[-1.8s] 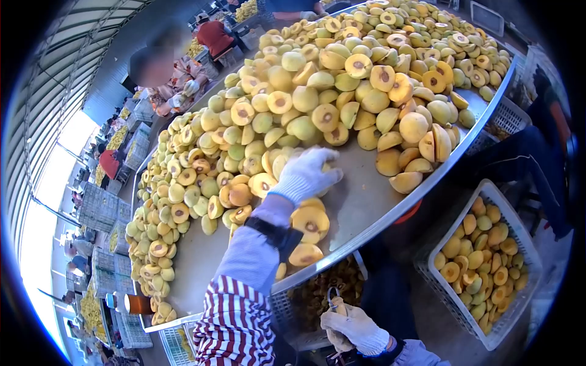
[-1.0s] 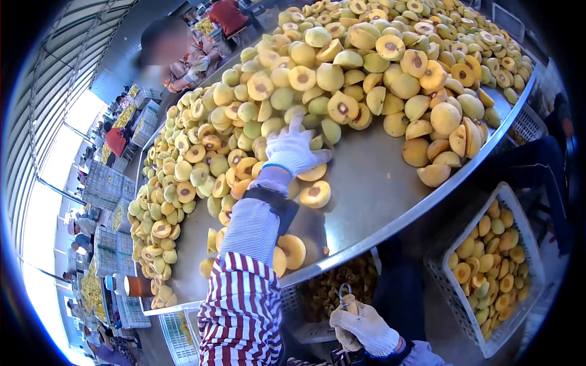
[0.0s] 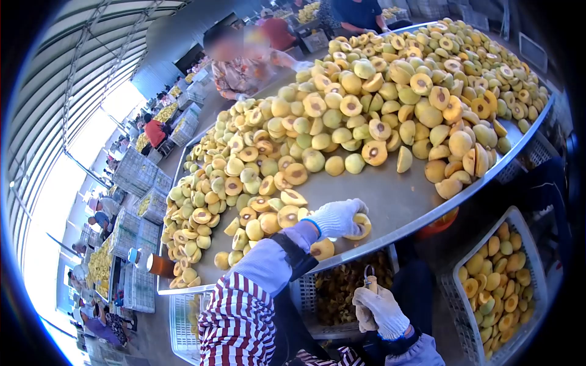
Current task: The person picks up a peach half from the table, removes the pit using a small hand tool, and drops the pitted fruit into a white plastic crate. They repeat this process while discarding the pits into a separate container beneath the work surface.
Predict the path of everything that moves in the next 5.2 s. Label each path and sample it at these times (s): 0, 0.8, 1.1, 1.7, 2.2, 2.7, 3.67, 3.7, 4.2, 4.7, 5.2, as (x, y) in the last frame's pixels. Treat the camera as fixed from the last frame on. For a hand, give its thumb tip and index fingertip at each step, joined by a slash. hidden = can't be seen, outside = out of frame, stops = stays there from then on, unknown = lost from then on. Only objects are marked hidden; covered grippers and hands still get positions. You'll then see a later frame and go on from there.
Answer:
pitting tool with wooden handle: (370, 281) (337, 302) (319, 322) (307, 329) (298, 334) (302, 333) (314, 325) (314, 324) (310, 326) (311, 331) (307, 349)
yellow peach half: (358, 226) (241, 345) (265, 347) outside (217, 340) (257, 330) (274, 313) (273, 312) (278, 314) (295, 317) (292, 318)
left hand: (362, 230)/(362, 210) (272, 337)/(275, 309) (293, 336)/(293, 307) (267, 360)/(267, 341) (242, 328)/(253, 305) (256, 315)/(286, 298) (283, 309)/(295, 292) (279, 306)/(292, 290) (275, 313)/(292, 294) (305, 314)/(318, 301) (290, 295)/(324, 293)
right hand: (358, 292)/(358, 302) (328, 314)/(331, 311) (313, 331)/(306, 317) (290, 342)/(294, 322) (291, 343)/(293, 335) (288, 344)/(305, 338) (301, 331)/(308, 329) (299, 333)/(308, 331) (296, 333)/(301, 336) (309, 333)/(323, 362) (317, 348)/outside

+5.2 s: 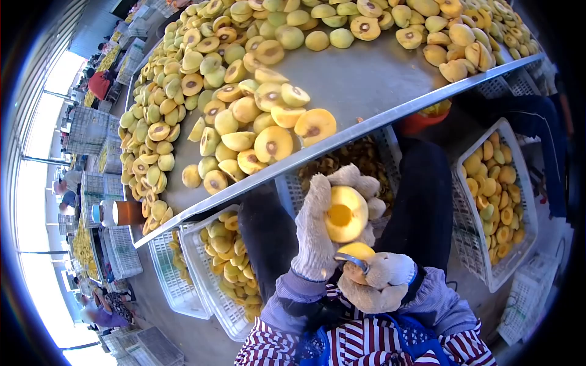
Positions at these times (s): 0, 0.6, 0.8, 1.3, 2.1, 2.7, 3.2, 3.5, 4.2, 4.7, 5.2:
pitting tool with wooden handle: (353, 266) (327, 236) (320, 234) (306, 241) (325, 238) (337, 234) (346, 241) (356, 242) (340, 218) (312, 234) (361, 197)
yellow peach half: (232, 170) (232, 170) (217, 179) (244, 207) (308, 225) (334, 214) (356, 220) (367, 218) hidden hidden hidden
yellow peach half: (215, 182) (215, 182) (215, 182) (215, 182) (215, 182) (215, 182) (215, 182) (215, 182) (215, 182) (224, 168) (321, 247)
left hand: (311, 182)/(353, 176) (209, 191)/(192, 185) (222, 182)/(205, 175) (243, 209)/(247, 182) (276, 212)/(304, 185) (321, 199)/(334, 185) (329, 200)/(368, 193) (351, 203)/(375, 190) (217, 203)/(203, 196) (218, 175)/(206, 169) (322, 260)/(317, 223)
right hand: (369, 261)/(373, 299) (330, 243)/(332, 271) (318, 248)/(321, 270) (294, 256)/(303, 262) (309, 252)/(315, 260) (324, 248)/(346, 276) (355, 234)/(351, 272) (365, 231)/(363, 269) (349, 219)/(343, 252) (310, 238)/(314, 263) (355, 202)/(347, 215)

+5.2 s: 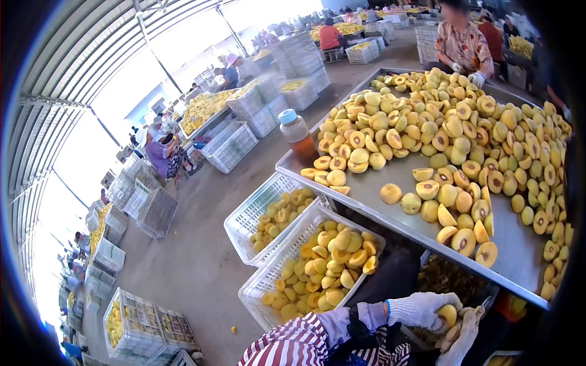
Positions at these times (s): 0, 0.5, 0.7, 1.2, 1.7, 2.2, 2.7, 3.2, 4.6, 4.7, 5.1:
pitting tool with wooden handle: (480, 310) (448, 317) (448, 316) (455, 325) (460, 327) (472, 321) (449, 309) (437, 303) (423, 298) (422, 298) (417, 294)
yellow peach half: (445, 318) (451, 293) (459, 299) (467, 314) (477, 317) (409, 261) hidden hidden hidden hidden hidden
left hand: (444, 324)/(458, 304) (454, 267)/(462, 270) (466, 277)/(470, 278) (482, 296)/(478, 297) (491, 295)/(488, 304) (415, 238)/(419, 246) (388, 245)/(389, 232) (328, 298)/(327, 293) (307, 289)/(306, 277) (327, 282)/(325, 272) (314, 315)/(314, 311)
right hand: (476, 310)/(464, 314) (439, 318)/(436, 316) (439, 318)/(435, 317) (447, 326)/(438, 345) (462, 335)/(449, 345) (468, 329)/(461, 330) (446, 315)/(433, 326) (433, 308)/(423, 321) (418, 305)/(414, 316) (417, 304)/(413, 316) (411, 302)/(407, 316)

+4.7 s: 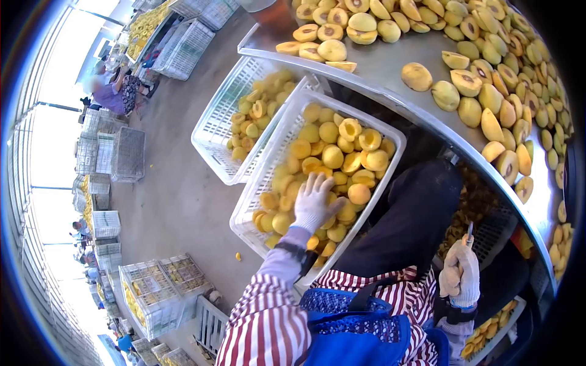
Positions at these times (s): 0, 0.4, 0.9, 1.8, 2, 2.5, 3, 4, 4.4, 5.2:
pitting tool with wooden handle: (468, 238) (468, 238) (460, 236) (461, 229) (485, 218) (516, 169) (515, 165) stops
left hand: (337, 198)/(332, 184) (326, 243)/(326, 237) (325, 191)/(317, 171) (371, 175)/(366, 159) (338, 182)/(333, 179) (282, 135)/(272, 133) (287, 140)/(277, 140) (287, 143)/(277, 143) (262, 201)/(241, 191) (268, 246)/(267, 247)
right hand: (462, 247)/(456, 261) (462, 248)/(456, 267) (453, 246)/(444, 259) (452, 238)/(444, 250) (479, 226)/(472, 235) (509, 170)/(509, 185) (508, 169)/(507, 182) (505, 165)/(504, 178) (506, 167)/(507, 181) (505, 166)/(505, 183)

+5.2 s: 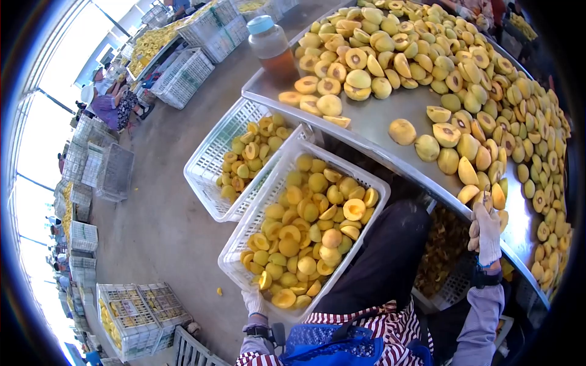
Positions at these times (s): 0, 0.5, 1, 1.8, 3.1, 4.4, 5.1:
pitting tool with wooden handle: (486, 201) (476, 234) (494, 324) (490, 276) (498, 274) (471, 286) (486, 288)
yellow peach half: (468, 194) (468, 194) (468, 194) (468, 194) (487, 263) (495, 274) (502, 276)
white plastic crate of peach halves: (303, 228) (302, 224) (298, 211) stops
left hand: (255, 282)/(254, 283) (254, 280)/(245, 284) (358, 227)/(352, 202) (464, 215)/(450, 201) (478, 265)/(503, 250) (505, 270)/(502, 251) (514, 271)/(510, 249)
right hand: (479, 204)/(479, 219) (468, 238)/(465, 249) (479, 329)/(478, 334) (481, 285)/(473, 285) (498, 279)/(484, 276) (467, 294)/(460, 286) (482, 292)/(471, 293)

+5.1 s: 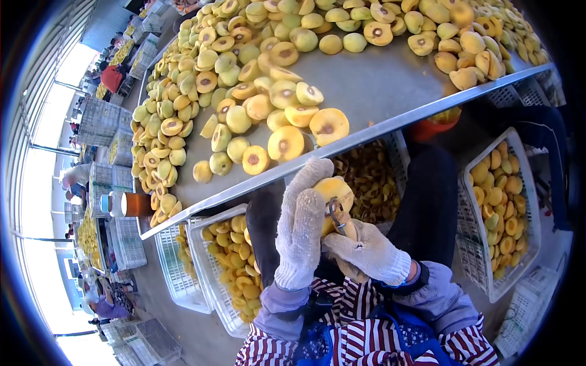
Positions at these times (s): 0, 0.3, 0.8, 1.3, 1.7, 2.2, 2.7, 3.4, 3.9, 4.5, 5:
pitting tool with wooden handle: (342, 221) (368, 202) (338, 226) (346, 236) (345, 236) (346, 237) (356, 231) (335, 223) (335, 222) (342, 228) (347, 221)
yellow peach half: (333, 199) (323, 219) (320, 212) (341, 212) (348, 211) (348, 213) (322, 196) hidden hidden hidden hidden
yellow peach half: (255, 159) (255, 159) (255, 159) (255, 159) (255, 159) (255, 159) (255, 159) (261, 154) (315, 202) (336, 199) (337, 203)
left hand: (311, 197)/(311, 165) (337, 224)/(322, 189) (288, 204)/(305, 179) (324, 215)/(333, 182) (337, 202)/(347, 184) (312, 199)/(344, 177) (284, 178)/(317, 165) (269, 156)/(247, 150) (284, 188)/(307, 171) (309, 187)/(325, 163) (318, 198)/(326, 170)
right hand: (325, 238)/(323, 243) (348, 218)/(345, 212) (323, 244)/(329, 225) (339, 252)/(349, 272) (344, 246)/(358, 271) (353, 248)/(366, 275) (355, 250)/(365, 266) (327, 242)/(336, 254) (321, 240)/(321, 233) (325, 243)/(325, 243) (332, 237)/(335, 233)

